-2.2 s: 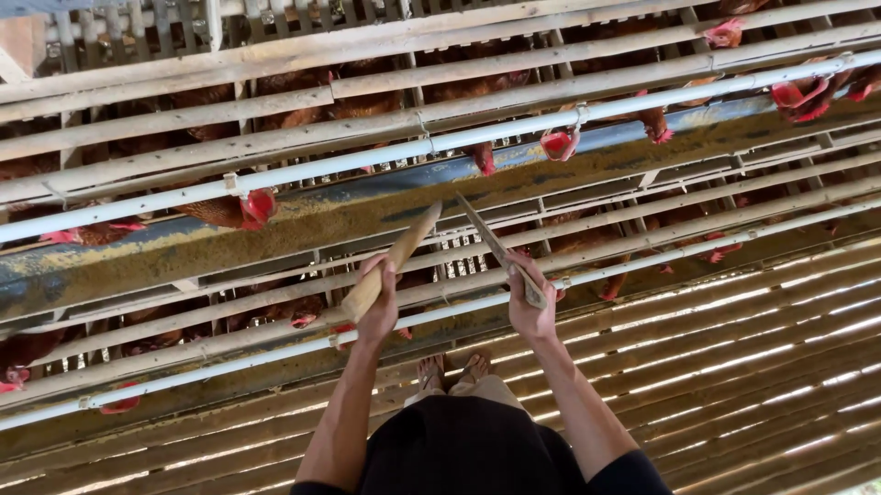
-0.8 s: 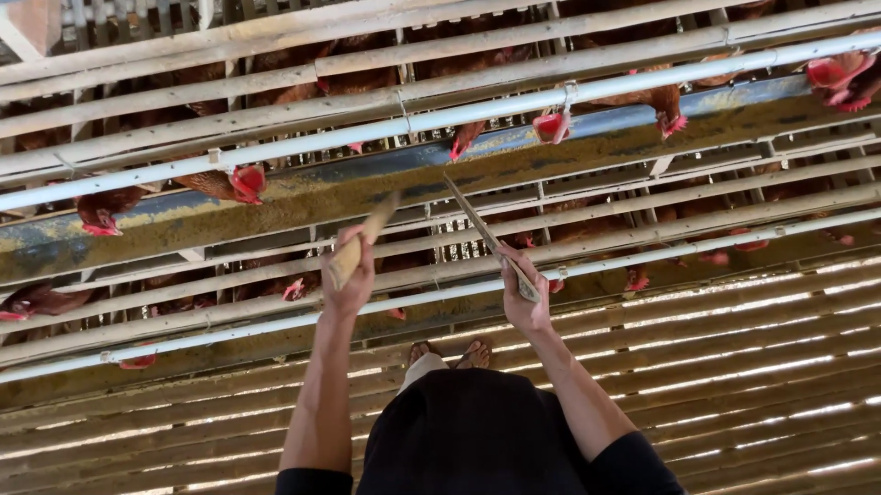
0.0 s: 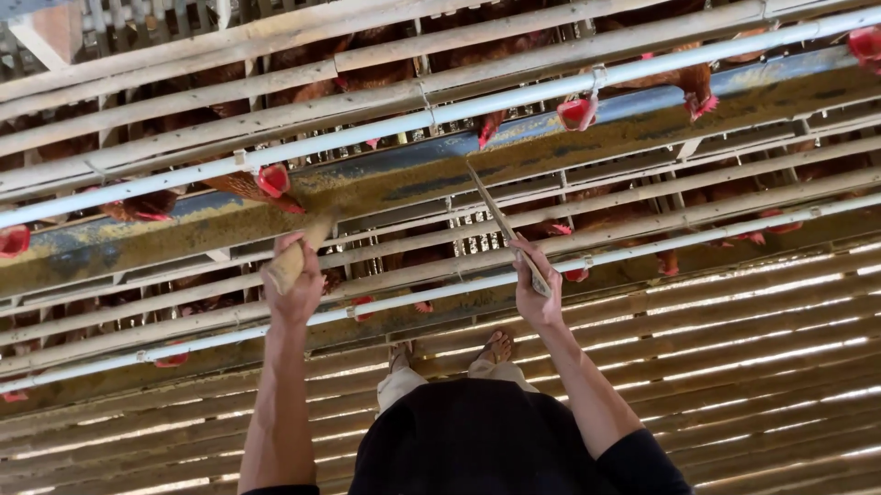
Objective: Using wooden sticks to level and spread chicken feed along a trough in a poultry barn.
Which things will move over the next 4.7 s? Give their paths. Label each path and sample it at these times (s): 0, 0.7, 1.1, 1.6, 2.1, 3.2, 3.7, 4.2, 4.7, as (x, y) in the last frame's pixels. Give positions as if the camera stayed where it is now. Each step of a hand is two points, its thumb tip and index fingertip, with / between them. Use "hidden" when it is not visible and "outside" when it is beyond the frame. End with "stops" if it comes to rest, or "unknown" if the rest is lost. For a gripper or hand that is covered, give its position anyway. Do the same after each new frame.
broad wooden stick: (303, 250) (226, 264) (252, 266) (179, 296) (189, 297) (181, 296) (239, 284) (203, 297) (192, 303)
thin wooden stick: (508, 230) (469, 235) (387, 238) (259, 266) (237, 275) (378, 234) (424, 231) (428, 223) (324, 251)
left hand: (316, 246)/(315, 239) (234, 265)/(237, 260) (260, 277)/(264, 271) (188, 306)/(187, 297) (201, 309)/(198, 299) (188, 304)/(189, 291) (245, 292)/(246, 280) (214, 306)/(211, 295) (204, 311)/(199, 299)
right hand: (515, 258)/(506, 245) (472, 270)/(463, 250) (396, 266)/(379, 252) (267, 296)/(249, 291) (250, 309)/(230, 300) (392, 251)/(376, 241) (433, 249)/(421, 237) (428, 249)/(409, 230) (328, 277)/(306, 262)

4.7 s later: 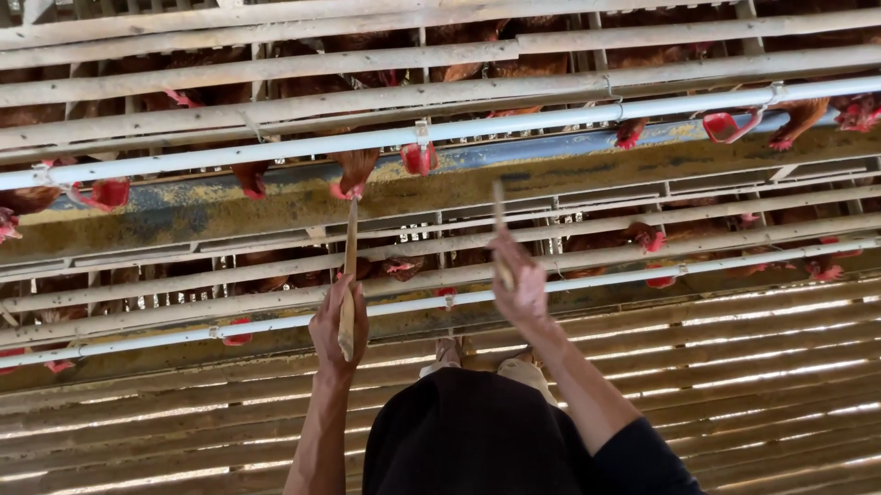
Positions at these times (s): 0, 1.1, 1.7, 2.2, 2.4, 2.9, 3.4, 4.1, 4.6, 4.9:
broad wooden stick: (348, 279) (400, 256) (408, 259) (345, 264) (415, 254) (261, 278) (250, 279) (208, 278) (201, 281) (186, 282)
thin wooden stick: (502, 237) (550, 240) (552, 245) (558, 242) (550, 240) (522, 244) (312, 271) (295, 268) (305, 255) (349, 246)
left hand: (358, 289)/(357, 276) (406, 267)/(409, 255) (408, 269)/(409, 255) (358, 273)/(358, 262) (423, 262)/(423, 251) (272, 291)/(274, 280) (255, 293)/(256, 281) (212, 290)/(213, 278) (204, 286)/(209, 275) (191, 288)/(196, 278)
right hand: (501, 264)/(482, 246) (556, 263)/(544, 253) (560, 270)/(547, 260) (564, 273)/(551, 263) (559, 272)/(546, 262) (522, 273)/(511, 255) (318, 304)/(301, 285) (300, 313)/(277, 280) (307, 271)/(289, 263) (348, 273)/(330, 257)

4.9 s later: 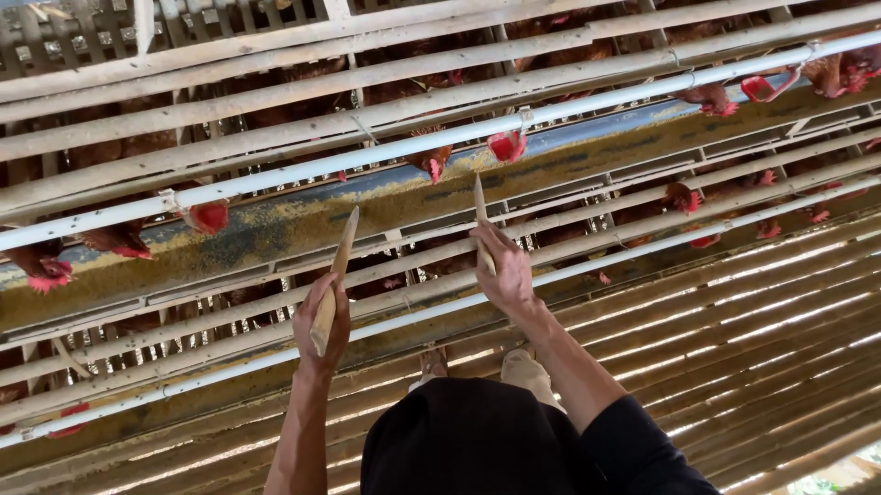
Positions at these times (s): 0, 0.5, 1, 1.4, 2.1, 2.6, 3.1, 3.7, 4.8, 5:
broad wooden stick: (335, 281) (320, 286) (336, 278) (345, 273) (389, 262) (343, 276) (395, 257) (406, 262) (338, 277) (294, 289)
thin wooden stick: (483, 226) (427, 248) (470, 229) (431, 242) (569, 207) (481, 237) (499, 235) (591, 211) (460, 241) (470, 240)
left hand: (341, 286)/(342, 276) (327, 295)/(326, 283) (340, 285)/(340, 272) (348, 278)/(349, 266) (393, 269)/(395, 258) (353, 291)/(349, 277) (399, 272)/(397, 257) (410, 278)/(410, 264) (334, 280)/(331, 272) (299, 288)/(296, 279)
right hand: (483, 251)/(466, 239) (428, 277)/(406, 270) (472, 248)/(454, 237) (435, 264)/(421, 251) (570, 229)/(558, 213) (490, 263)/(474, 253) (518, 259)/(506, 248) (591, 231)/(585, 217) (469, 258)/(456, 247) (476, 261)/(463, 248)

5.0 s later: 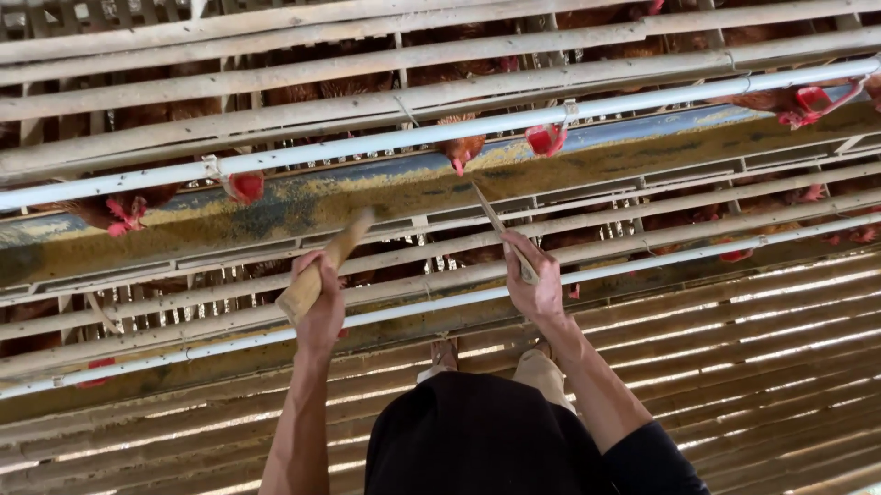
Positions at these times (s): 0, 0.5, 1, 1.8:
broad wooden stick: (325, 265) (328, 281) (341, 269) (369, 276)
thin wooden stick: (502, 232) (410, 256) (416, 261) (612, 195)
left hand: (330, 265)/(328, 257) (333, 283)/(330, 273) (344, 273)/(343, 263) (375, 277)/(373, 275)
right hand: (506, 254)/(495, 239) (419, 282)/(396, 272) (429, 286)/(410, 274) (612, 194)/(611, 187)

